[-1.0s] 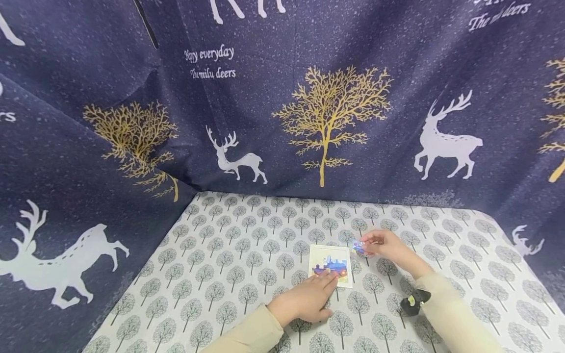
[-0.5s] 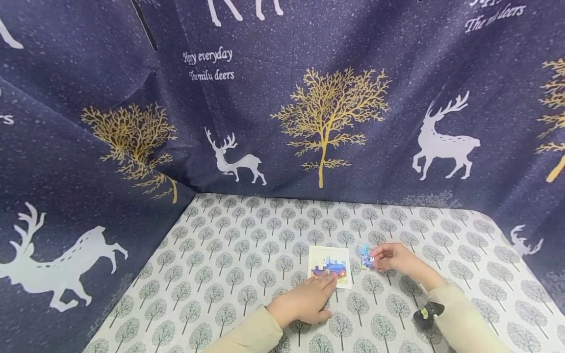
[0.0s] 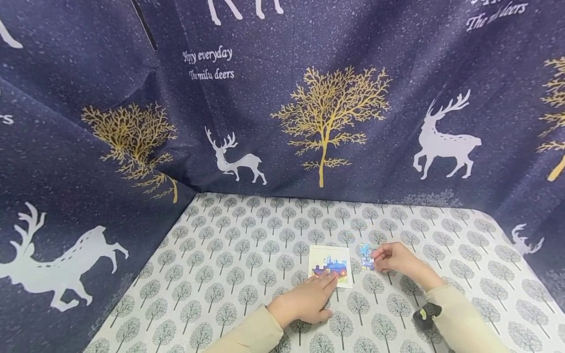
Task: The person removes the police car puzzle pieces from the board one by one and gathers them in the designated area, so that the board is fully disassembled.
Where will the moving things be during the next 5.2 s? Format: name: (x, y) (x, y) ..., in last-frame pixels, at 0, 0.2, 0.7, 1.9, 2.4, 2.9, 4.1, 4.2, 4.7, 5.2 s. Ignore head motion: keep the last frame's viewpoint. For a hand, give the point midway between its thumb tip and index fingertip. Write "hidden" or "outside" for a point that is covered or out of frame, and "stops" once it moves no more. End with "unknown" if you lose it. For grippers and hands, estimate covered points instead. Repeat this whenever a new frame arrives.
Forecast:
right hand: (374, 265) (374, 265) (373, 266) (361, 254) (335, 251) (330, 261) (331, 262) (332, 262) (333, 260) (334, 255)

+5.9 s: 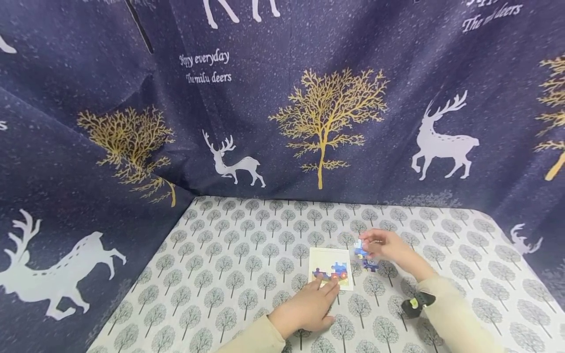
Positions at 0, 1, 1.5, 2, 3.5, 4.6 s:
blue and white puzzle piece with car door: (361, 249) (387, 266) (386, 267) (387, 267) hidden hidden
right hand: (362, 243) (390, 265) (391, 267) (390, 267) (343, 269) (344, 269)

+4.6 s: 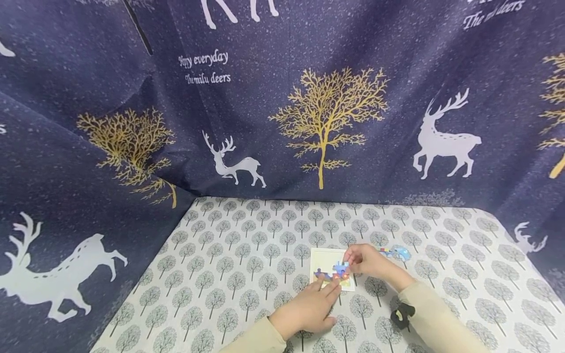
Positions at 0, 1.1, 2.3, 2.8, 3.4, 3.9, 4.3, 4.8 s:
blue puzzle piece with car rear: (342, 268) (350, 262) (408, 266) (409, 270) stops
right hand: (346, 269) (355, 260) (414, 265) (416, 270) (416, 272) (407, 259) (377, 252) (337, 259)

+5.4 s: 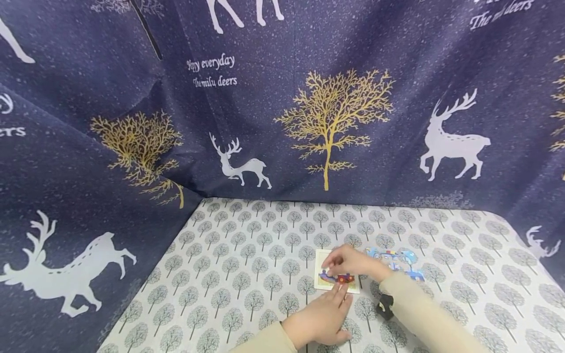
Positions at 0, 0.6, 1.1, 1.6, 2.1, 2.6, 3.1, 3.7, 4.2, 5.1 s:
purple and yellow corner puzzle piece: (325, 277) (326, 277) (326, 274) (343, 259) (371, 269) (381, 283) (381, 286) stops
right hand: (325, 273) (326, 274) (328, 270) (344, 255) (370, 262) (381, 280) (381, 284) (381, 285) (377, 272) (335, 275)

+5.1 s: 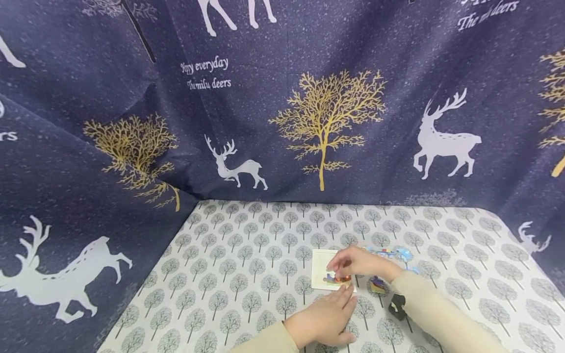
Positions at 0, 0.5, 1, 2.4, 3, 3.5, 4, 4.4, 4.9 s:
red and yellow edge puzzle piece: (333, 279) (333, 280) (332, 279) (332, 278) (334, 273) (364, 262) (392, 275) (399, 286) (397, 286)
right hand: (332, 274) (331, 279) (331, 279) (329, 278) (335, 269) (362, 257) (391, 271) (398, 284) (397, 286)

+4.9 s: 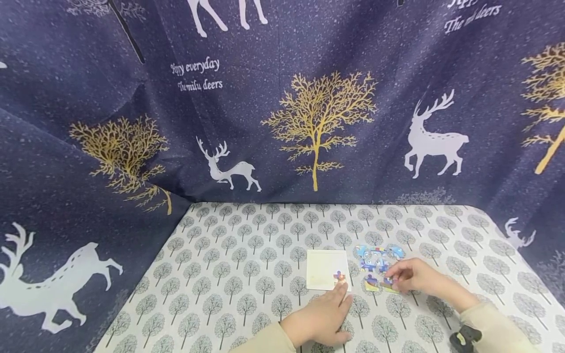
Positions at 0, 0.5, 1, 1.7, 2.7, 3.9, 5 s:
purple, orange and green corner puzzle piece: (339, 277) (339, 277) (339, 277) (339, 277) (340, 279) (354, 269) (413, 287)
right hand: (390, 284) (389, 286) (386, 277) (356, 266) (340, 282) (353, 265) (414, 285)

